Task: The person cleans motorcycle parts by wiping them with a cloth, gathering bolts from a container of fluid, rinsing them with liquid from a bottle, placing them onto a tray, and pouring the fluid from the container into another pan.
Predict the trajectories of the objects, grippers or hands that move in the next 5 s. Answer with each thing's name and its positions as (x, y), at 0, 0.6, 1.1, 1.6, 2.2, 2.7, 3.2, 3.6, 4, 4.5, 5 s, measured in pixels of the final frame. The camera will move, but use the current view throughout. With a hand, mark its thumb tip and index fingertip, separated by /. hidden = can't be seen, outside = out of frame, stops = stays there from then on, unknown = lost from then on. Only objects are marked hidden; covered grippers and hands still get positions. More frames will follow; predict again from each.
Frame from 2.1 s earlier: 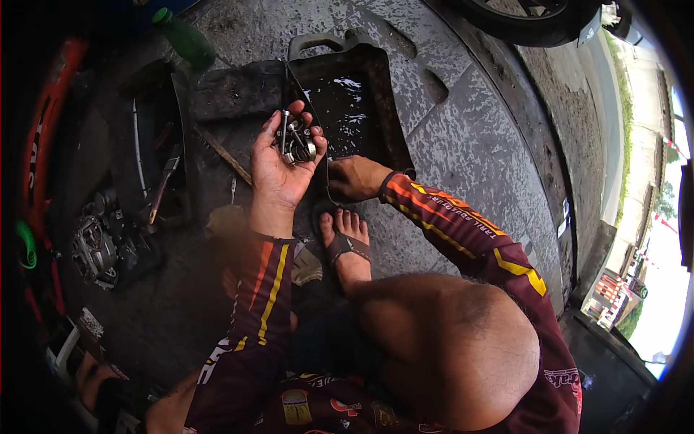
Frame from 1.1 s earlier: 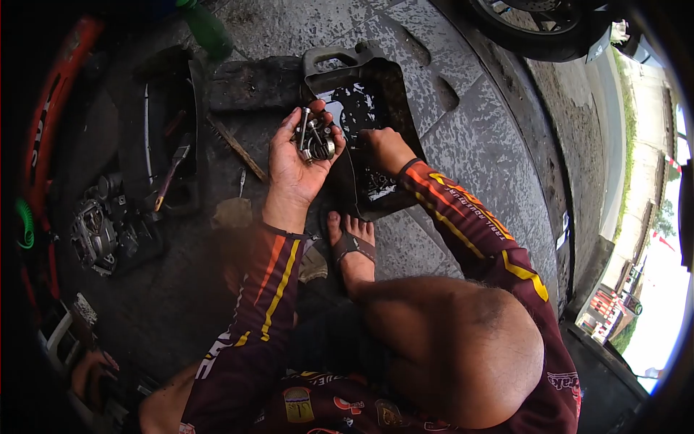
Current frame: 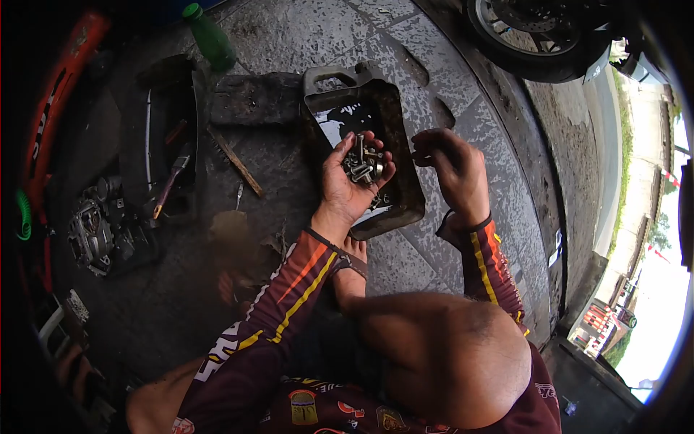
handful of metal bolts and nuts: (363, 162) (335, 146) (343, 152) (339, 151) (335, 150) (332, 151) (327, 150) (328, 150) (338, 152) (348, 155) (375, 160)
grimy cut-open jerrycan with handle: (361, 141) (361, 141) (361, 141) (361, 141) (366, 148) (368, 153) (372, 160) (375, 164) (371, 122) (365, 122) (365, 122)
left hand: (348, 137)/(367, 135) (316, 122)/(338, 115) (327, 127)/(349, 123) unknown
right hand: (430, 149)/(419, 137) (377, 213)/(363, 182) (386, 196)/(380, 170) (364, 212)/(366, 183) (348, 225)/(344, 213) (354, 234)/(353, 229) (378, 255)/(374, 246) (386, 258)/(365, 237) (353, 219)/(359, 202) (426, 129)/(412, 145) (390, 168)/(381, 153)

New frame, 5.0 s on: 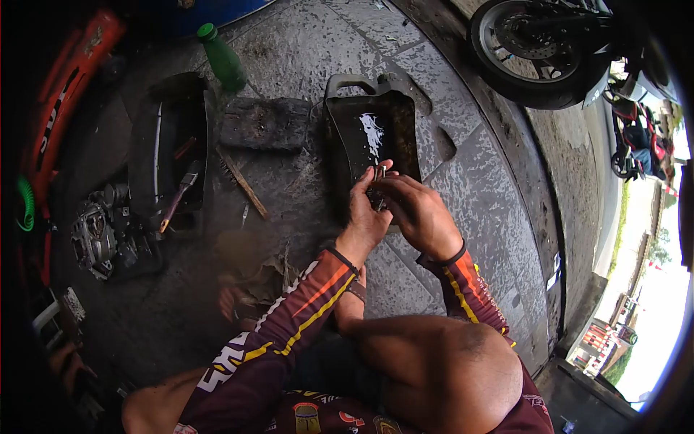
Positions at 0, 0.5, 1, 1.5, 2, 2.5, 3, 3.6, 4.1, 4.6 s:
handful of metal bolts and nuts: (377, 190) (373, 183) (393, 203) (383, 209) (291, 171) (138, 161) (158, 155) stops
green plastic bottle: (223, 60) (223, 60) (223, 60) (223, 60) outside (159, 85) (162, 102) (146, 121) (134, 99) (137, 101)
left hand: (369, 168)/(386, 162) (358, 160)/(377, 152) (381, 178)/(401, 172) (370, 188)/(386, 186) (270, 150)/(294, 135) (121, 165)/(119, 147) (141, 155)/(141, 139) (141, 152)/(141, 135) (141, 149)/(143, 129) (140, 155)/(139, 136)
right hand: (392, 200)/(383, 185) (467, 179)/(455, 165) (339, 80)/(328, 61) (235, 78)/(234, 41) outside (195, 76)/(159, 39) (187, 92)/(170, 69) (166, 109)/(143, 86) (155, 81)/(129, 60) (156, 81)/(131, 60)

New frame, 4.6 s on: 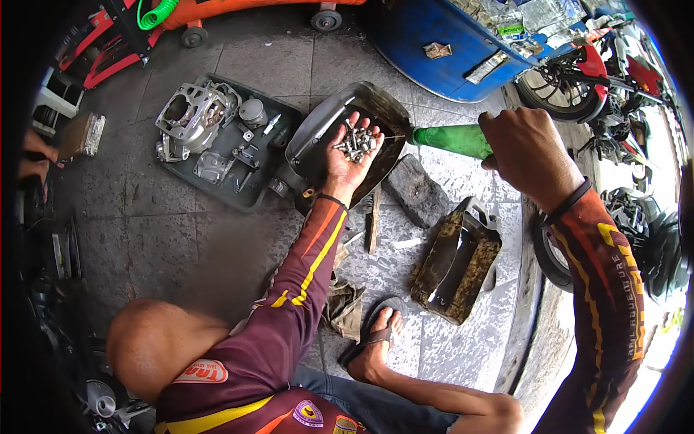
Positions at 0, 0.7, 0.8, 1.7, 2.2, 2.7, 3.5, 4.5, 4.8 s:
green plastic bottle: (459, 140) (461, 146) (460, 144) (460, 137) (456, 127) (447, 148) (440, 148) (451, 151) (453, 138)
right hand: (492, 160)/(498, 134) (495, 168)/(498, 129) (494, 166)/(497, 129) (495, 149)/(504, 135) (489, 141)/(498, 122) (484, 167)/(483, 133) (475, 166)/(476, 137) (484, 165)/(487, 139) (488, 162)/(485, 120)

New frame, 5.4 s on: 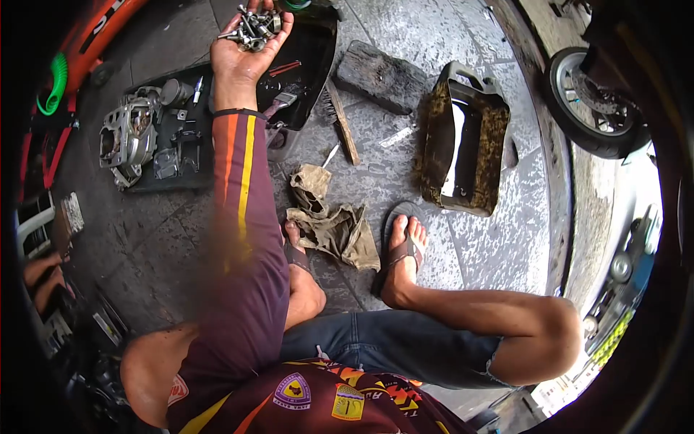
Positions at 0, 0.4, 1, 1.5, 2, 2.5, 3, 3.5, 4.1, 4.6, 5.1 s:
handful of metal bolts and nuts: (254, 28) (262, 35) (280, 39) (280, 41) (297, 44) (297, 42) (282, 43) (268, 41) (295, 77) (309, 75) hidden
green plastic bottle: (297, 4) outside outside outside outside outside (400, 8) (422, 1) (415, 24) (403, 19) (403, 19)
left hand: (241, 17)/outside (254, 27)/(269, 9) (266, 25)/(279, 13) (263, 26)/(273, 11) (278, 26)/(297, 13) (277, 28)/(297, 11) (260, 34)/(277, 17) (247, 29)/(264, 11) (270, 61)/(288, 45) (280, 64)/(298, 48) (277, 89)/(292, 79)
right hand: (445, 72)/(439, 16) (403, 233)/(409, 216) (402, 236)/(408, 216) (403, 234)/(407, 216) outside outside (440, 36)/outside (407, 31)/(435, 10) (403, 34)/(438, 21) (444, 40)/(460, 32) (166, 128)/(166, 117)

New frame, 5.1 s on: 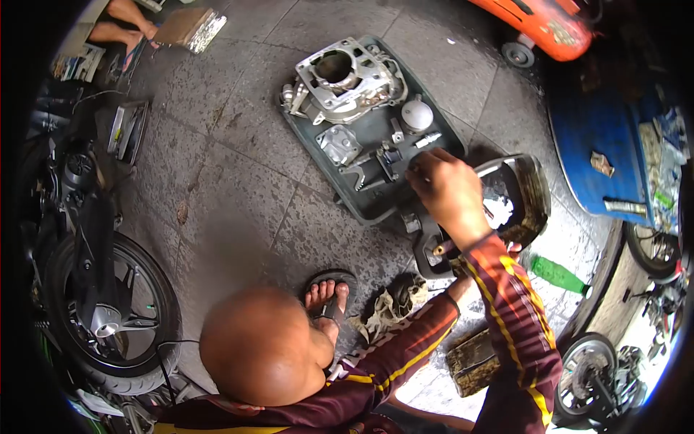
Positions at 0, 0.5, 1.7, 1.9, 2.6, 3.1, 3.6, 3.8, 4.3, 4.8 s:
handful of metal bolts and nuts: hidden hidden (507, 268) (505, 270) hidden hidden (517, 275) (513, 264) (502, 240) (485, 206)
dark triangular plate: hidden hidden (400, 151) (400, 151) (400, 151) (420, 160) (428, 148) (410, 100) (398, 118) (398, 118)
flat forked metal bracket: (356, 174) (364, 165) (366, 149) (366, 148) (357, 142) stops
left hand: (478, 239)/(490, 244) (349, 246)/(364, 246) (322, 274)/(333, 274) (321, 274)/(332, 274) (404, 258)/(415, 261) (513, 257)/(519, 262) (515, 246)/(522, 257) (512, 242)/(524, 251) (512, 240)/(525, 247) (475, 165)/(505, 178)
right hand: (415, 176)/(422, 165) (376, 157)/(374, 143) (357, 178)/(355, 168) (356, 182)/(356, 169) (346, 146)/(348, 134) (424, 176)/(435, 168) (438, 141)/(450, 138) (426, 95)/(436, 94) (426, 81)/(434, 86) (637, 236)/(626, 224)

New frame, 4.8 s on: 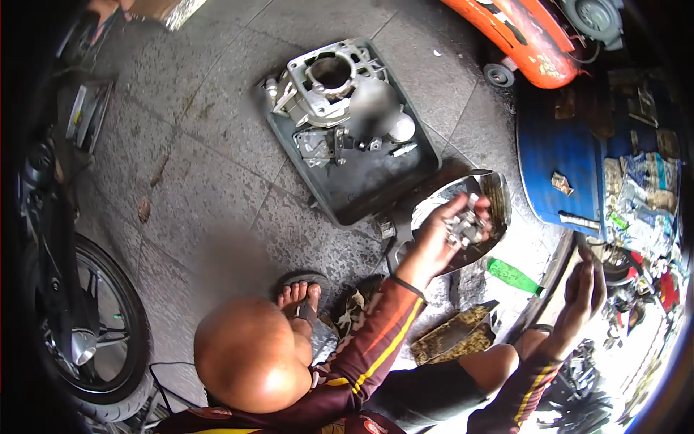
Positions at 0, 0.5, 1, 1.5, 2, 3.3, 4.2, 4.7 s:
handful of metal bolts and nuts: (465, 226) (394, 179) (403, 172) (402, 169) (394, 180) hidden hidden hidden
left hand: (462, 191)/(485, 203) (395, 159)/(401, 157) (382, 182)/(384, 179) (411, 191)/(405, 180) (476, 202)/(471, 187) (492, 352)/(489, 347) (482, 361)/(479, 358) (483, 358)/(480, 355)
right hand: (593, 261)/(583, 250) (570, 319)/(562, 308) (566, 321)/(559, 310) (560, 319)/(556, 307) (562, 313)/(557, 301) (464, 340)/(471, 329) (463, 340)/(465, 338) (468, 343)/(469, 341)

